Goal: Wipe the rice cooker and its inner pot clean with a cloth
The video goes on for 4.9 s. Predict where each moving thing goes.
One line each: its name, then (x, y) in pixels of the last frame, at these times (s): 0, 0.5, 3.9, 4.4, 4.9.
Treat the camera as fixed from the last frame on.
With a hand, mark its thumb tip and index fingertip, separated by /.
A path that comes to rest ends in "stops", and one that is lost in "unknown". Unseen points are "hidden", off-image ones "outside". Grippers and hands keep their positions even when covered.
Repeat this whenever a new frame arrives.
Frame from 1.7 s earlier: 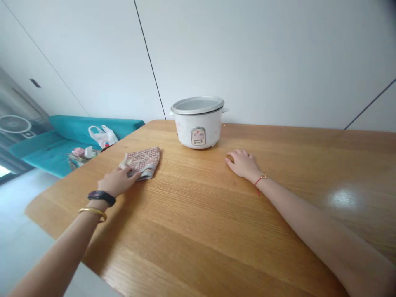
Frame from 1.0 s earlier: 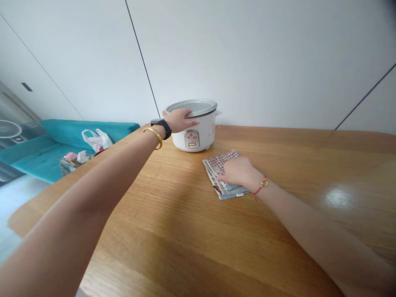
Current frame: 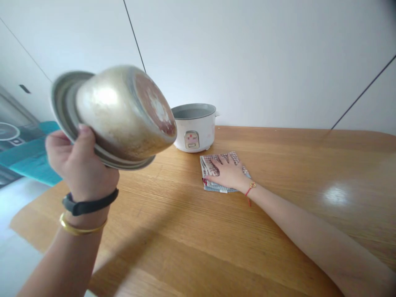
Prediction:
checkered cloth: (224, 172) (187, 151) (188, 131) (156, 153) (164, 158)
metal inner pot: (118, 117) (158, 156) (164, 161) (140, 176) (156, 183)
left hand: (91, 133)/(87, 139) (138, 162)/(129, 163) (124, 161)/(138, 156) (131, 158)/(144, 152) (140, 168)/(148, 163)
right hand: (205, 176)/(210, 160) (188, 161)/(183, 140) (179, 141)/(180, 114) (144, 181)/(143, 140) (155, 183)/(149, 152)

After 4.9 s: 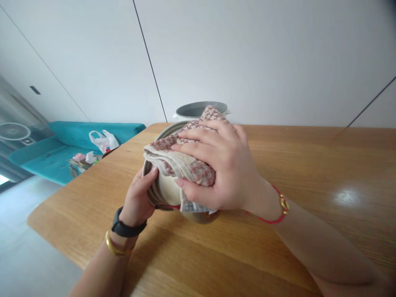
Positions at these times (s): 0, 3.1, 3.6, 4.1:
checkered cloth: (186, 155) (212, 136) (223, 138) (232, 140)
metal inner pot: (172, 181) (192, 162) (204, 172) (204, 167)
left hand: (160, 166)/(166, 161) (191, 237)/(176, 212) (202, 215)/(194, 213) (193, 202)/(184, 208)
right hand: (177, 182)/(170, 149) (203, 132)/(196, 122) unknown

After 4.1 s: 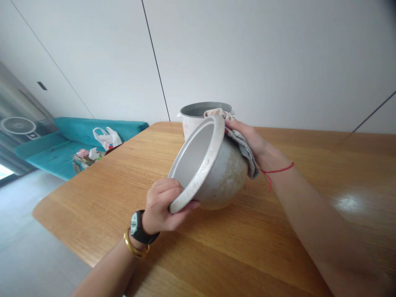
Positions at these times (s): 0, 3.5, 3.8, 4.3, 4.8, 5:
checkered cloth: (238, 140) (205, 146) (226, 134) (260, 114) (258, 106) (234, 127)
metal inner pot: (209, 167) (179, 145) (184, 147) (187, 124) (199, 149) (205, 147)
left hand: (198, 201)/(188, 206) (179, 185)/(186, 185) (180, 183)/(192, 183) (107, 158)/(151, 134) (173, 170)/(167, 155) (174, 172)/(167, 155)
right hand: (224, 119)/(212, 128) (195, 159)/(189, 130) (206, 138)/(220, 118) (242, 120)/(255, 106) (234, 140)/(226, 125) (217, 145)/(203, 143)

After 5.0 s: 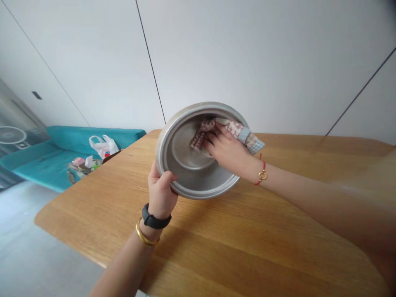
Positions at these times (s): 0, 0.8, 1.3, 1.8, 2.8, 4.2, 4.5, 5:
checkered cloth: (224, 134) (175, 161) (181, 127) (218, 150) (223, 163) (200, 163) (206, 175) (240, 172)
metal inner pot: (201, 151) (202, 153) (201, 165) (182, 147) (182, 148) (208, 163) (202, 161) (208, 161)
left hand: (176, 173)/(170, 158) (172, 164)/(172, 158) (178, 170)/(173, 161) (164, 169)/(157, 164) (159, 165)/(153, 157) (185, 175)/(180, 167) (180, 173)/(175, 166) (179, 172)/(174, 163)
right hand: (211, 149)/(199, 148) (170, 167)/(157, 171) (171, 151)/(154, 134) (210, 143)/(222, 126) (215, 157)/(226, 144) (188, 171)/(180, 164) (198, 181)/(191, 184) (219, 181)/(216, 185)

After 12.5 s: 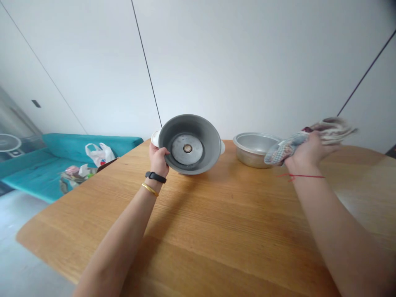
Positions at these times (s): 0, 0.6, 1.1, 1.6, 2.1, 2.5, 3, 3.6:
checkered cloth: (308, 140) (227, 147) (213, 165) (193, 173) (183, 150) (179, 129) (215, 121) (224, 165)
white rice cooker body: (189, 145) (195, 150) (198, 151) (198, 151) (199, 149) (199, 150) (198, 150) (193, 148)
left hand: (168, 151)/(160, 132) (177, 156)/(170, 132) (178, 156)/(169, 130) (179, 153)/(168, 131) (180, 146)/(171, 135) (178, 155)/(168, 135) (180, 154)/(169, 133) (175, 154)/(163, 134)
right hand: (308, 136)/(329, 129) (210, 151)/(208, 150) (192, 169)/(200, 163) (179, 165)/(182, 164) (179, 145)/(182, 136) (180, 142)/(169, 131) (214, 134)/(212, 119) (223, 160)/(220, 145)

